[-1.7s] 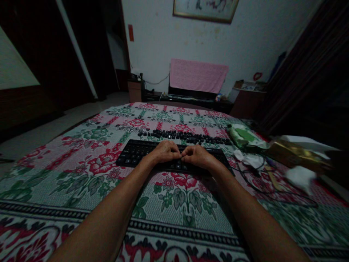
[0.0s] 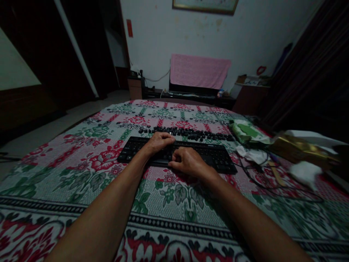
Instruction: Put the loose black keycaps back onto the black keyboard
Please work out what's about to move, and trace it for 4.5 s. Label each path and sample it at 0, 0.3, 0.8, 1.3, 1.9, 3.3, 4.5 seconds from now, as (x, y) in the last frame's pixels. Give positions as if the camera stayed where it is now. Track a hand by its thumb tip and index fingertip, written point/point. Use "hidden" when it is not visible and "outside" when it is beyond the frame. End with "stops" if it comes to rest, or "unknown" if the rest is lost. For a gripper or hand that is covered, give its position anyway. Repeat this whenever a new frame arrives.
small black keycap: hidden hidden hidden hidden hidden (190, 135) (186, 149)
left hand: (174, 140)/(174, 141) (175, 142)/(174, 143) (173, 142)/(174, 142) (173, 142)/(173, 143) (172, 141)/(174, 139) (178, 147)/(181, 144) (176, 146)/(181, 144)
right hand: (172, 164)/(175, 163) (178, 163)/(176, 163) (172, 166)/(177, 164) (186, 149)/(182, 153) (213, 140)/(210, 138) (190, 138)/(190, 133) (190, 152)/(186, 148)

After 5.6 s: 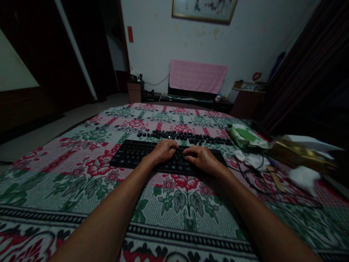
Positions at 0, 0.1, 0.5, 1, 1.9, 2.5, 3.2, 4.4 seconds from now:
left hand: (174, 150)/(179, 148) (174, 150)/(179, 148) (174, 150)/(179, 149) (174, 150)/(179, 149) (181, 156)/(179, 156) (182, 157)/(179, 156) (182, 155)/(179, 156) (180, 153)/(179, 154)
right hand: (188, 157)/(182, 154) (189, 157)/(183, 153) (188, 158)/(182, 155) (186, 159)/(182, 156) (184, 160)/(183, 159) (184, 161)/(183, 159) (188, 155)/(185, 155) (191, 141)/(190, 138)

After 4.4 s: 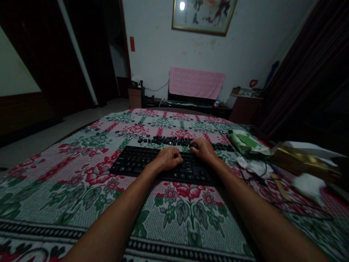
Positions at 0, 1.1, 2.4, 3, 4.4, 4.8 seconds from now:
small black keycap: (190, 146) (188, 159) (198, 158) (198, 158) (212, 167) (212, 167)
left hand: (181, 160)/(180, 160) (186, 162)/(187, 158) (176, 156)/(179, 155) stops
right hand: (193, 148)/(191, 144) (192, 163)/(188, 158) (201, 161)/(198, 158) (201, 162)/(198, 160) (215, 172)/(212, 169) (216, 172)/(213, 168)

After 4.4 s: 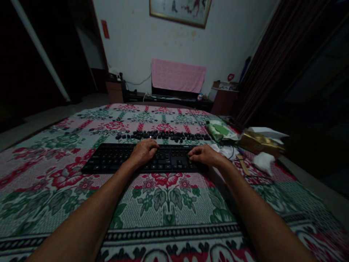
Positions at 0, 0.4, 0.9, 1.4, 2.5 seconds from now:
left hand: (155, 149)/(158, 148) (156, 149)/(158, 148) (185, 157)/(187, 156) (189, 157)/(191, 156) (188, 157)/(189, 157)

